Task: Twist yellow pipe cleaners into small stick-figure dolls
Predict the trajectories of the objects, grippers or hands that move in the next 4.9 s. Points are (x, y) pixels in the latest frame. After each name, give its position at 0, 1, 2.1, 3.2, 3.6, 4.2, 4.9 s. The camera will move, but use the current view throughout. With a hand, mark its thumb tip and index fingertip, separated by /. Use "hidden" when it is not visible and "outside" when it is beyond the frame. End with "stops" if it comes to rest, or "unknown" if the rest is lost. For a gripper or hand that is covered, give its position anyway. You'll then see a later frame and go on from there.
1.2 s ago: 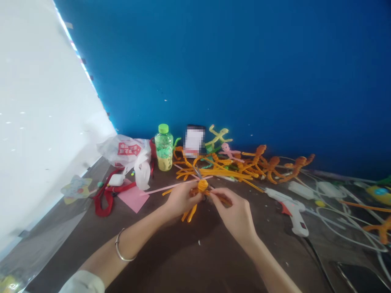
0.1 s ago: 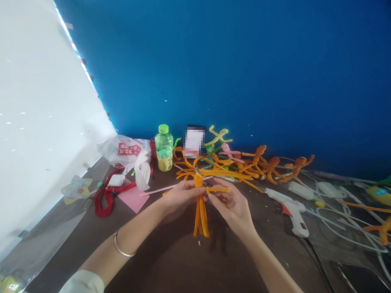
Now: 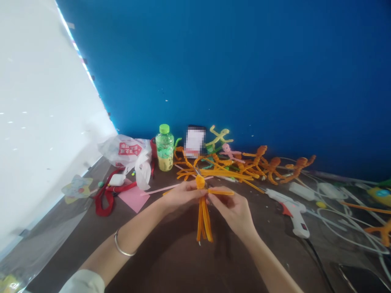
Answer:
yellow pipe cleaner doll: (202, 198) (196, 196) (196, 194) (197, 207) (197, 199) (195, 194) (198, 198)
thin pink stick: hidden hidden (219, 198) (224, 199) (226, 200) (228, 204) hidden
left hand: (207, 191)/(211, 197) (206, 188)/(204, 199) (202, 185)/(202, 194) (208, 206)/(204, 211) (205, 197)/(203, 203) (199, 182)/(199, 186) (202, 188)/(200, 195)
right hand: (211, 195)/(210, 189) (212, 197)/(208, 196) (215, 195)/(211, 194) (215, 197)/(216, 195) (216, 195)/(215, 197) (216, 198)/(211, 199) (216, 196)/(218, 195)

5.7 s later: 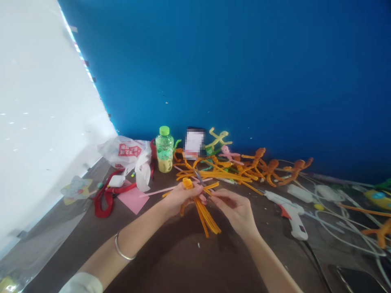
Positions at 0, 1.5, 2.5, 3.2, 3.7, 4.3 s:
thin pink stick: hidden (228, 203) hidden (212, 201) (226, 201) (231, 207)
left hand: (203, 187)/(202, 193) (202, 191)/(201, 197) (200, 193)/(200, 201) (202, 183)/(202, 193) (206, 186)/(207, 191) (211, 208)/(208, 211)
right hand: (211, 197)/(210, 196) (216, 197)/(210, 196) (218, 199)/(210, 196) (211, 198)/(206, 196) (215, 194)/(212, 194) (220, 198)/(215, 199)

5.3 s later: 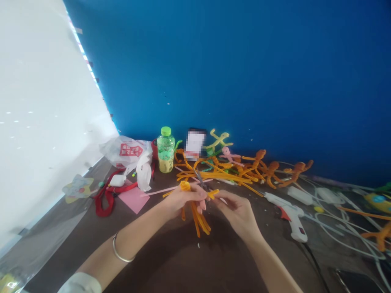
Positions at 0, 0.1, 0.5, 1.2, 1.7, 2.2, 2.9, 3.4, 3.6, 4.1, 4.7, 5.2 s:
thin pink stick: (222, 200) (223, 201) (232, 207) (223, 201) hidden hidden (224, 209) hidden hidden hidden hidden hidden
left hand: (208, 193)/(205, 202) (207, 197)/(205, 204) (204, 213)/(206, 216) (202, 191)/(205, 196) (206, 189)/(205, 196) (206, 206)/(205, 208) (202, 199)/(203, 204) (204, 191)/(203, 197) (211, 196)/(211, 200) (213, 198)/(212, 201) (210, 193)/(211, 198) (208, 191)/(208, 194)
right hand: (213, 198)/(211, 199) (213, 200)/(211, 202) (216, 203)/(212, 206) (215, 195)/(213, 194) (210, 196)/(209, 197) (213, 203)/(213, 198) (219, 201)/(209, 199) (217, 200)/(215, 199) (219, 197)/(218, 192) (220, 201)/(214, 201) (218, 199)/(220, 197) (214, 196)/(212, 191)

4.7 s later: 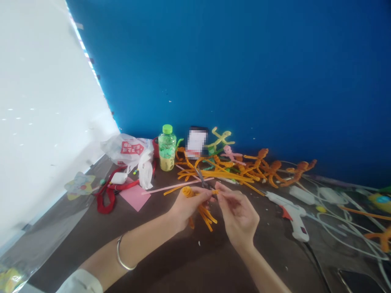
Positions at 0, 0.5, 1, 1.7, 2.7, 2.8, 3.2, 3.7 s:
yellow pipe cleaner doll: (195, 203) (195, 201) (192, 203) (189, 202) (198, 189) (200, 187) (199, 185) (195, 190)
left hand: (212, 191)/(212, 196) (209, 190)/(210, 193) (210, 198)/(205, 204) (206, 199)/(201, 201) (198, 189)/(199, 183) (197, 188)/(197, 181) (187, 175)/(188, 177) (186, 176)/(187, 178)
right hand: (220, 197)/(222, 195) (215, 195)/(214, 190) (223, 201)/(217, 202) (224, 211)/(210, 206) (218, 187)/(218, 198) (219, 187)/(219, 197) (217, 189)/(218, 200) (216, 189)/(218, 201)

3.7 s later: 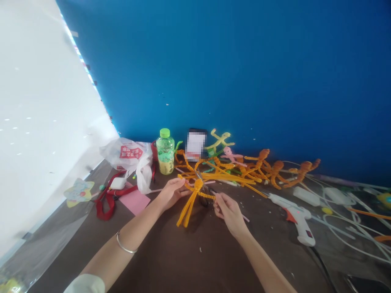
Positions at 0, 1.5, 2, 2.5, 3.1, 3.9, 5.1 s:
yellow pipe cleaner doll: (195, 195) (188, 185) (186, 184) (186, 180) (182, 178) (194, 181) (194, 191)
long yellow pipe cleaner: hidden hidden hidden hidden hidden (216, 174) (258, 246)
left hand: (185, 180)/(186, 182) (188, 186)/(189, 184) (187, 184)/(188, 183) (187, 183)/(186, 183) (184, 183)/(185, 181) (193, 188)/(194, 186) (193, 188)/(192, 193)

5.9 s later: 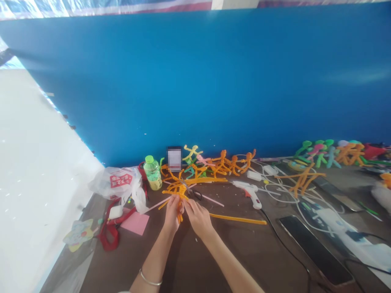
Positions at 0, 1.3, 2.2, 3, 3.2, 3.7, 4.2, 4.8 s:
yellow pipe cleaner doll: (180, 198) (179, 198) (175, 205) (187, 222) (186, 223) (184, 230) (207, 236) (223, 246)
long yellow pipe cleaner: (225, 217) (216, 219) (208, 229) (221, 243) (222, 239) (223, 229) (220, 247) (214, 268)
left hand: (180, 196)/(180, 199) (177, 195)/(179, 200) (173, 202)/(174, 204) (186, 216)/(186, 220) (186, 217)/(186, 220) (183, 224)/(184, 225) (205, 231)/(204, 233) (221, 240)/(219, 241)
right hand: (189, 207)/(182, 200) (189, 204)/(184, 202) (224, 235)/(221, 233) (235, 217)/(227, 216) (239, 217)/(231, 214) (250, 213)/(245, 209) (230, 216)/(224, 214) (223, 222)/(221, 221)

